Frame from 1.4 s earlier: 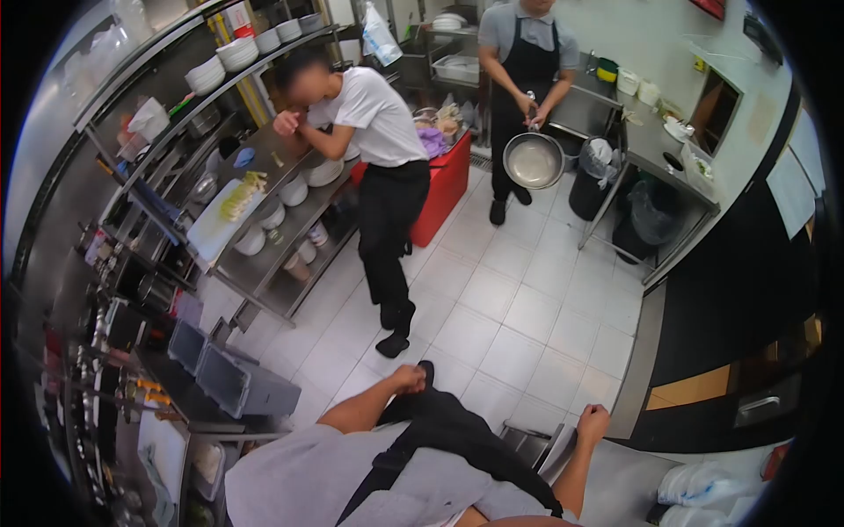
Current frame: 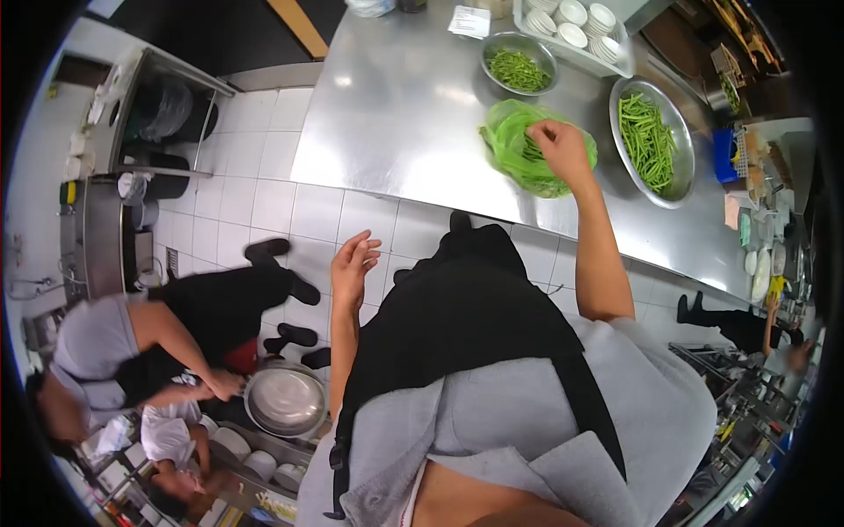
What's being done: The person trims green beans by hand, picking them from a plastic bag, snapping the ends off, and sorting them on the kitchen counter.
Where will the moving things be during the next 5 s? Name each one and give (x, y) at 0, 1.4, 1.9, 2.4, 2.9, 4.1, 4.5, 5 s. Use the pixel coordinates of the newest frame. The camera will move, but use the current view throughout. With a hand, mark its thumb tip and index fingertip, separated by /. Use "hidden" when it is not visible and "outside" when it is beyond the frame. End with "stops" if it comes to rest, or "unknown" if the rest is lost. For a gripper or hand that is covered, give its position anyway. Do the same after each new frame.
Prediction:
green plastic bag of beans: (534, 149) (554, 155) (556, 152) (547, 151) stops
left hand: (363, 236)/(368, 229) (563, 121)/(548, 128) (564, 115)/(568, 120) (542, 145)/(539, 140) (548, 139)/(547, 132) (556, 110)/(557, 115) (557, 108)/(558, 114) (569, 112)/(570, 122)
right hand: (532, 127)/(533, 126) (593, 152)/(593, 150) (563, 144)/(557, 144) (571, 156)/(567, 155) (574, 155)/(569, 158) (560, 147)/(553, 146) (570, 146)/(563, 146) (569, 145)/(561, 143)

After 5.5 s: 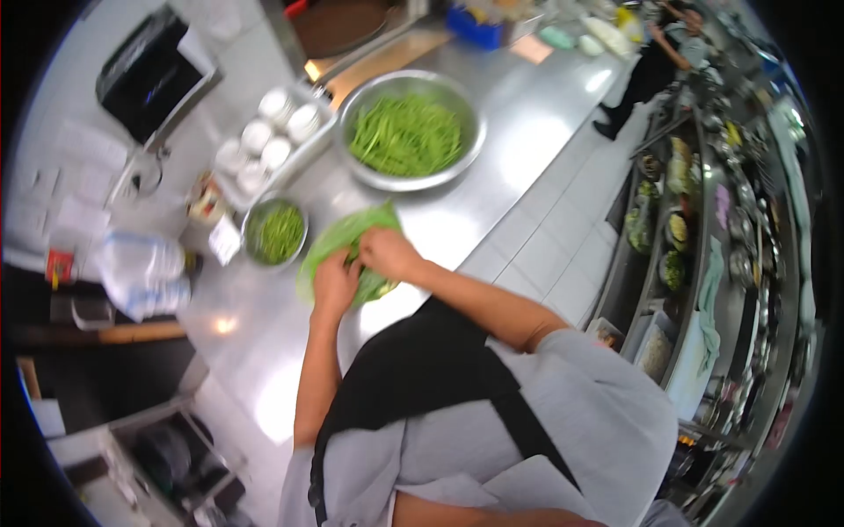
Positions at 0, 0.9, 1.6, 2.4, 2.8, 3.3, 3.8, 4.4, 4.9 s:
small bunch of green beans: hidden hidden (336, 269) (333, 213) hidden hidden hidden hidden hidden
left hand: (359, 264)/(352, 260) (355, 256)/(352, 260) (333, 262)/(334, 259) (332, 200)/(338, 192) (414, 177)/(403, 147) (440, 318)/(466, 294) (425, 341)/(445, 308) (420, 333)/(432, 298) (422, 323)/(436, 294)
right hand: (362, 255)/(368, 254) (367, 232)/(365, 237) (355, 266)/(353, 269) (381, 247)/(374, 235) (552, 409)/(569, 404) (537, 505)/(589, 521) outside outside outside

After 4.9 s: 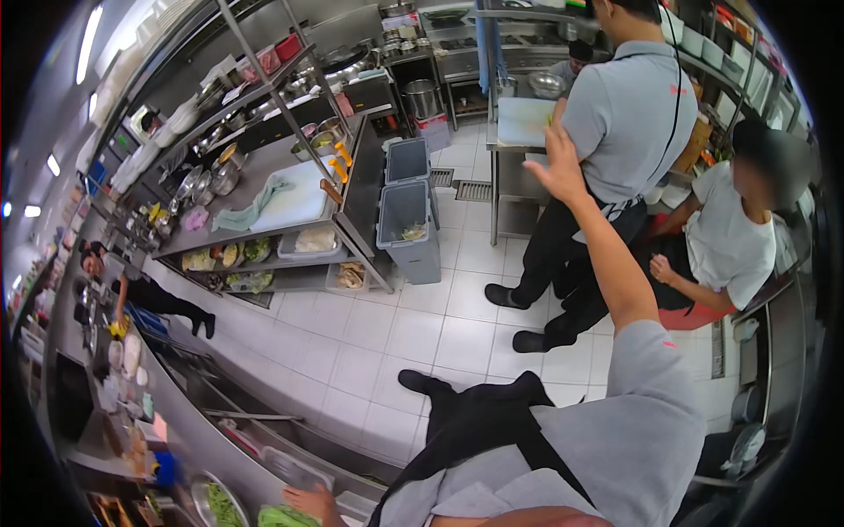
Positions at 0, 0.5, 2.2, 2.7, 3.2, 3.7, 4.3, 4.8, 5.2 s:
left hand: (316, 488)/(284, 489) (316, 486)/(283, 488) (312, 488)/(281, 489) (311, 482)/(278, 486) (294, 518)/(282, 520) outside (318, 423)/(318, 420) (354, 438)/(354, 439) (341, 443)/(343, 444)
right hand: (531, 167)/(547, 127) (438, 282)/(437, 221) (482, 335)/(485, 337) (526, 384)/(533, 388) (263, 460)/(265, 460) (251, 522)/outside (252, 192)/(262, 221) (339, 83)/(310, 87) (411, 40)/(406, 41)

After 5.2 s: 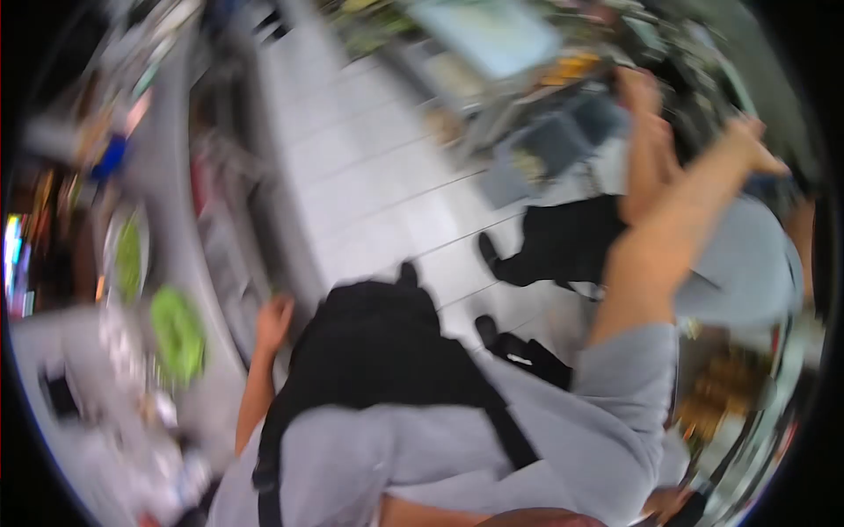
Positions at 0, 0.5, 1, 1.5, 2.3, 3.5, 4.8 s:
left hand: (290, 306)/(290, 303) (190, 354)/(181, 351) (173, 364)/(168, 358) (170, 358)/(166, 350) (237, 352)/(233, 340) (273, 401)/(246, 390) (274, 398)/(243, 389)
right hand: (759, 158)/(753, 142) (216, 323)/(215, 320) (174, 337)/(175, 335) (281, 288)/(295, 286) (428, 426)/(423, 431) (636, 314)/(626, 300) (621, 322)/(614, 318)

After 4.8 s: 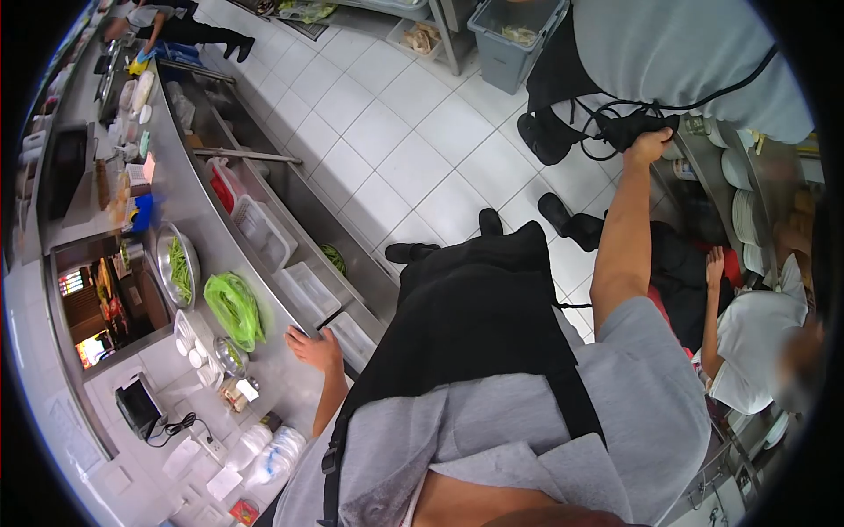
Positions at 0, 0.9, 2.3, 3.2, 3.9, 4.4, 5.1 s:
left hand: (323, 330)/(288, 328) (321, 331)/(287, 329) (250, 332)/(240, 332) (215, 333)/(214, 332) (215, 341)/(215, 338) (200, 300)/(204, 294) (201, 305)/(203, 301)
right hand: (670, 129)/(664, 132) (643, 124)/(644, 132) (433, 224)/(439, 223) (248, 289)/(249, 284) (219, 321)/(223, 317) (50, 326)/(48, 325) (128, 201)/(126, 191)

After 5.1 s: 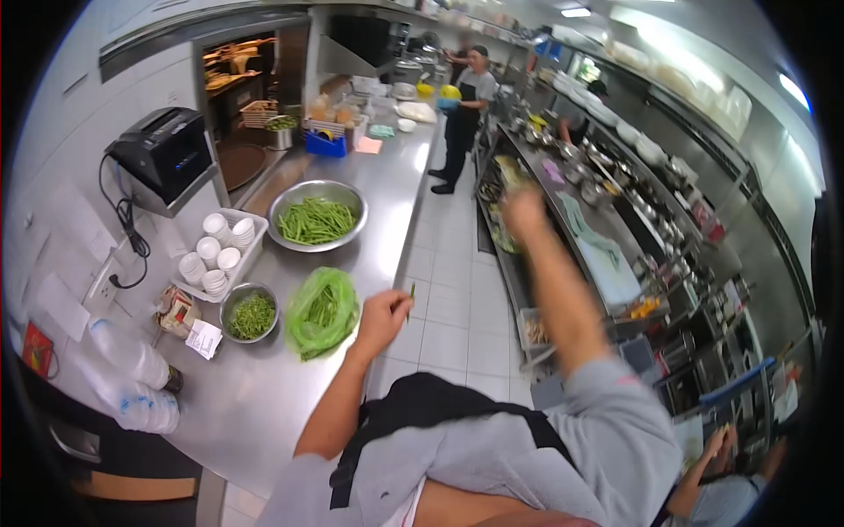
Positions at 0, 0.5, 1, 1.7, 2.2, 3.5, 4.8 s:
green bean: (410, 300) (391, 351) (386, 369) hidden hidden hidden hidden
left hand: (408, 305)/(405, 303) (393, 353)/(392, 350) (387, 366)/(383, 364) (378, 372)/(375, 379) (317, 235)/(313, 235) (309, 314)/(310, 311) (427, 355)/(421, 357)
right hand: (496, 206)/(497, 198) (411, 362)/(404, 363) (402, 372)/(398, 378) (397, 364)/(398, 367) (387, 334)/(384, 335) (298, 280)/(292, 274) (429, 359)/(431, 362)

